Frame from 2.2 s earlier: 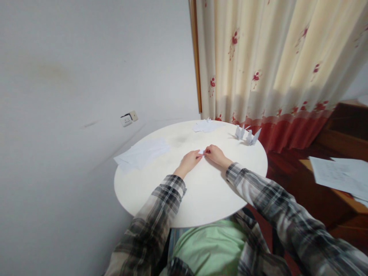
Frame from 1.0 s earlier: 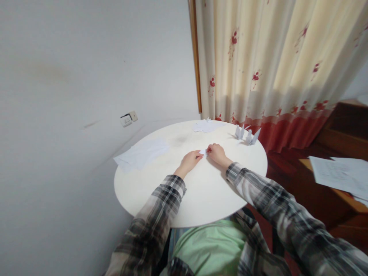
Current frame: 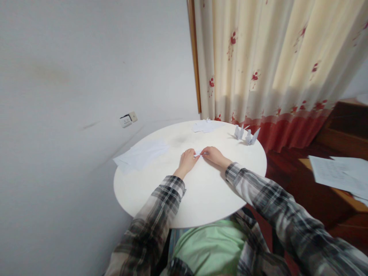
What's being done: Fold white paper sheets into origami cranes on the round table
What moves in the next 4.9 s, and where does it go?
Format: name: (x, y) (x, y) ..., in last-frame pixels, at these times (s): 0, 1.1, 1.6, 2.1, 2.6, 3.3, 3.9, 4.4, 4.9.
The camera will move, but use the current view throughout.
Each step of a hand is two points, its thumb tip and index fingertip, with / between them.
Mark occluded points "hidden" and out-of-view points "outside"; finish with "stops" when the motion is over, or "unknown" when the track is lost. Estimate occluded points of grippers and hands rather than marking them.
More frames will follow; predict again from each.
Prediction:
left hand: (199, 156)/(196, 155) (195, 155)/(190, 157) (192, 155)/(193, 152) (194, 155)/(197, 151) (198, 157)/(198, 154) (199, 157)/(200, 154) (199, 157)/(198, 156) (200, 156)/(199, 155) (202, 152)/(201, 148)

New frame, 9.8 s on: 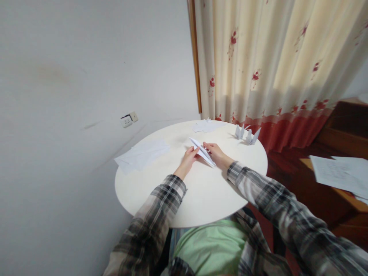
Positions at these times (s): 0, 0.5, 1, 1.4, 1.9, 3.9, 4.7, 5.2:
left hand: (200, 148)/(199, 150) (201, 149)/(199, 151) (202, 151)/(199, 148) (201, 151)/(200, 150) (199, 150)/(196, 148) (200, 157)/(205, 154) stops
right hand: (203, 144)/(202, 150) (202, 150)/(202, 149) (204, 149)/(205, 147) (203, 150)/(205, 147) (202, 153)/(203, 150) (206, 151)/(209, 144) (202, 155)/(200, 154) (203, 156)/(200, 154)

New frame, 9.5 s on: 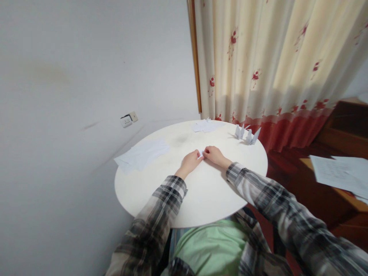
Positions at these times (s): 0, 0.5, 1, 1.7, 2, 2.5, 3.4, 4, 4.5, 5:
left hand: (203, 157)/(200, 157) (203, 157)/(200, 157) (200, 156)/(200, 157) (200, 156)/(201, 150) (200, 155)/(203, 150) (200, 156)/(204, 151) (201, 156)/(203, 157) stops

